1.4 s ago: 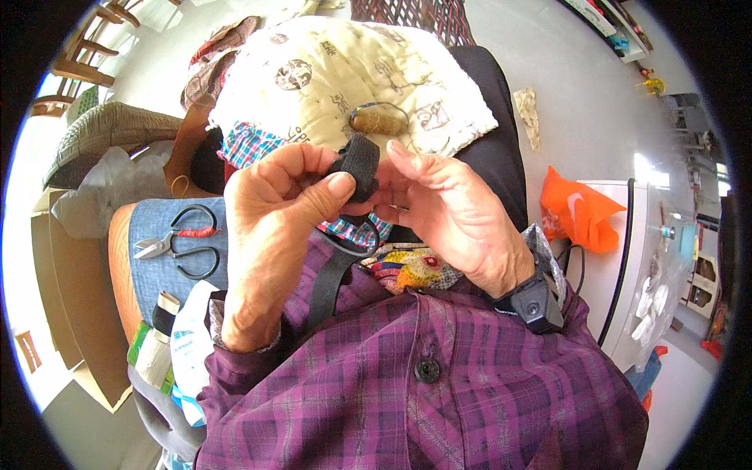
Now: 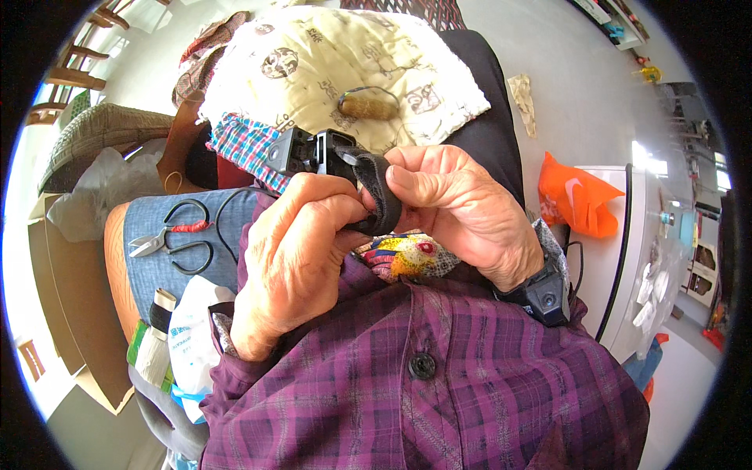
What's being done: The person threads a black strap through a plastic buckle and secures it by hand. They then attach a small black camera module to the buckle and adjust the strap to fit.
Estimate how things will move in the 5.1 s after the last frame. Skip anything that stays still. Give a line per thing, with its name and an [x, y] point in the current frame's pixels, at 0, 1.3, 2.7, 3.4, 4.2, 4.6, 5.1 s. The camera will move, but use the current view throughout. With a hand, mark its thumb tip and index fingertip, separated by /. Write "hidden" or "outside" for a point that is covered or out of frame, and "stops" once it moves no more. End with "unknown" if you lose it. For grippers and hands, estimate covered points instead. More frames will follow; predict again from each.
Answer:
black camera module with wrist strap and buckle: [335, 164] [343, 171] [345, 155] [345, 149] [347, 139] [335, 136] [336, 174]
left hand: [365, 238]/[363, 210] [374, 242]/[371, 220] [369, 222]/[365, 196] [375, 214]/[369, 189] [371, 211]/[365, 177] [350, 186]/[331, 153] [328, 203]/[318, 156]
right hand: [394, 172]/[373, 189] [393, 166]/[387, 192] [395, 141]/[371, 168] [403, 121]/[365, 158] [387, 125]/[378, 145] [360, 108]/[358, 130] [361, 161]/[335, 132]

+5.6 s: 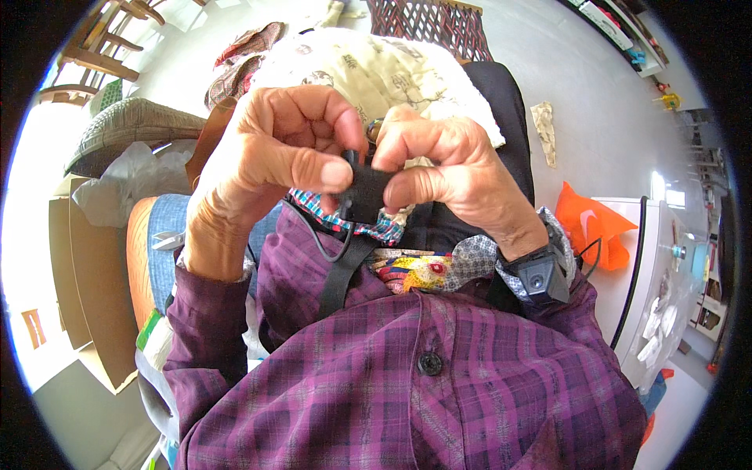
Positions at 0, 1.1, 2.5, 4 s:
black camera module with wrist strap and buckle: [362, 190] [412, 178] [414, 192] [380, 174]
left hand: [351, 174]/[357, 140] [400, 179]/[395, 184] [388, 181]/[378, 195] [360, 192]/[359, 166]
right hand: [383, 199]/[375, 179] [442, 161]/[415, 159] [437, 162]/[421, 160] [381, 187]/[385, 197]

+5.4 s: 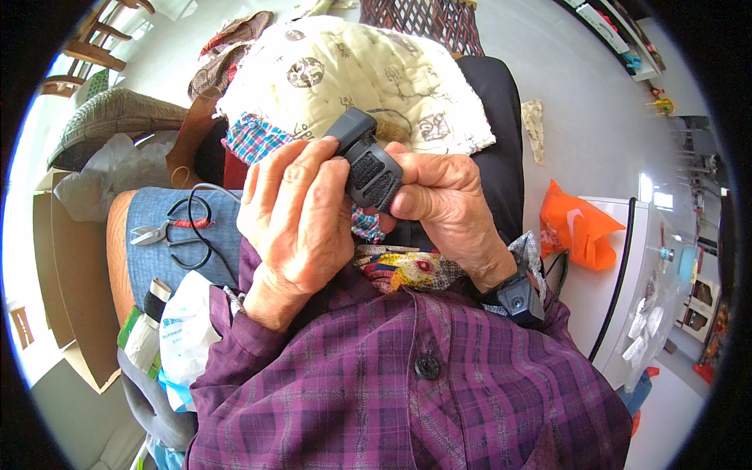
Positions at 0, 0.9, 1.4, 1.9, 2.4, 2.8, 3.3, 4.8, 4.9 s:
black camera module with wrist strap and buckle: [364, 159] [338, 221] [341, 235] [343, 241] [343, 242] [342, 238] [342, 234] [336, 208] [335, 203]
left hand: [337, 191]/[338, 156] [336, 267]/[338, 203] [342, 273]/[349, 227] [339, 280]/[343, 238] [343, 276]/[347, 237] [346, 272]/[347, 232] [344, 267]/[343, 230] [334, 234]/[347, 198] [330, 225]/[342, 183]
right hand: [384, 205]/[381, 205] [377, 235]/[373, 236] [379, 225]/[380, 239] [384, 236]/[385, 245] [377, 236]/[384, 245] [376, 234]/[393, 243] [370, 216]/[367, 233] [370, 182]/[361, 208] [370, 176]/[361, 201]

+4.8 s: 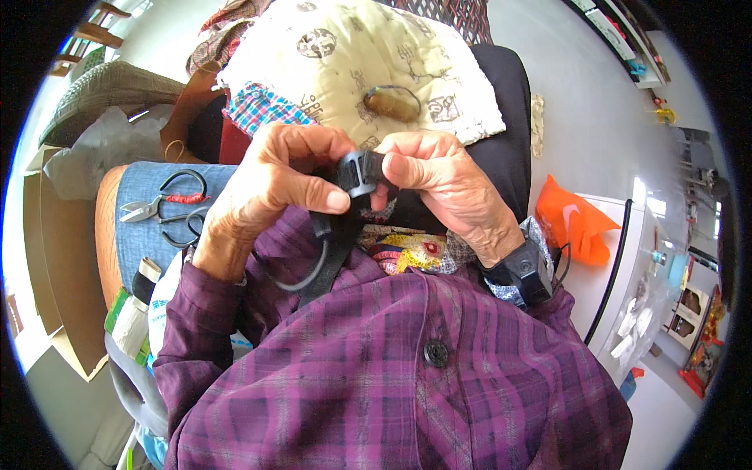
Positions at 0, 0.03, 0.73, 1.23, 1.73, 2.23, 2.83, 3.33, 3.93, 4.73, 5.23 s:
black camera module with wrist strap and buckle: [350, 182] [351, 176] [460, 8] outside [491, 48] [439, 92] [439, 122] [438, 133] [439, 141] stops
left hand: [347, 209]/[361, 172] [344, 199]/[356, 157] [263, 144]/[238, 78] [309, 21]/outside outside [405, 127]/[391, 33] [414, 160]/[409, 67] [410, 164]/[405, 76] [410, 175]/[416, 89] [413, 168]/[421, 87] [413, 175]/[423, 84]
right hand: [392, 156]/[375, 185] [392, 149]/[376, 177] [552, 42]/[530, 8] [612, 25]/outside [575, 137]/[556, 105] [552, 164]/[503, 83] [537, 142]/[465, 114] [526, 134]/[470, 136] [518, 162]/[460, 138] [509, 158]/[450, 147] [504, 164]/[465, 158]

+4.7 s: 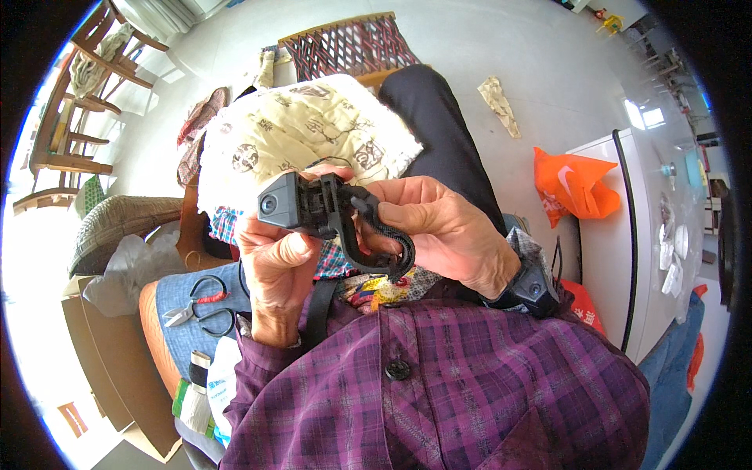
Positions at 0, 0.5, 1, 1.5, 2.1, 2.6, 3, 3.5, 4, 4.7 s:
black camera module with wrist strap and buckle: [331, 210] [332, 211] [335, 207] [330, 202] [328, 199] [330, 195] [323, 180] [325, 173] [331, 164] [339, 167]
left hand: [311, 247]/[312, 173] [311, 252]/[309, 172] [317, 241]/[316, 165] [311, 235]/[305, 158] [308, 232]/[308, 158] [311, 226]/[309, 154] [300, 207]/[299, 149] [306, 196]/[303, 144] [311, 182]/[305, 140] [310, 171]/[321, 154]
right hand: [393, 195]/[349, 209] [397, 200]/[360, 213] [393, 191]/[370, 216] [400, 193]/[373, 217] [402, 185]/[369, 203] [401, 190]/[374, 210] [416, 184]/[379, 191] [403, 168]/[376, 176] [411, 158]/[370, 154] [389, 181]/[382, 132]

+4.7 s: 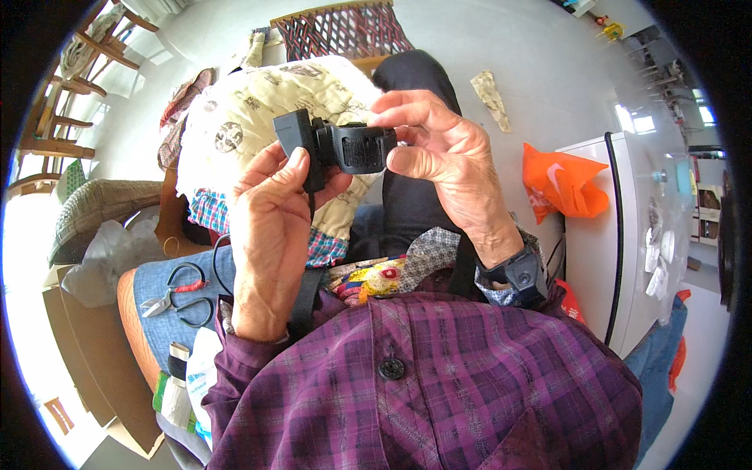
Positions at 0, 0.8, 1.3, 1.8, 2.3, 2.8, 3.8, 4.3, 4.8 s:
black camera module with wrist strap and buckle: [330, 148] [342, 157] [344, 160] [326, 160] [264, 124] [364, 37] [321, 158] [337, 151] [344, 142]
left hand: [298, 151]/[311, 133] [308, 157]/[323, 142] [309, 160]/[325, 145] [292, 150]/[308, 140] [223, 152]/[231, 109] [176, 163]/[200, 93] [283, 154]/[257, 111] [291, 155]/[283, 117] [296, 157]/[312, 130]
right hand: [385, 165]/[379, 113] [391, 178]/[397, 142] [399, 177]/[390, 143] [364, 219]/[372, 172] [312, 166]/[289, 135] [335, 60]/[301, 24] [327, 128]/[302, 116] [348, 138]/[326, 129] [350, 128]/[339, 112]

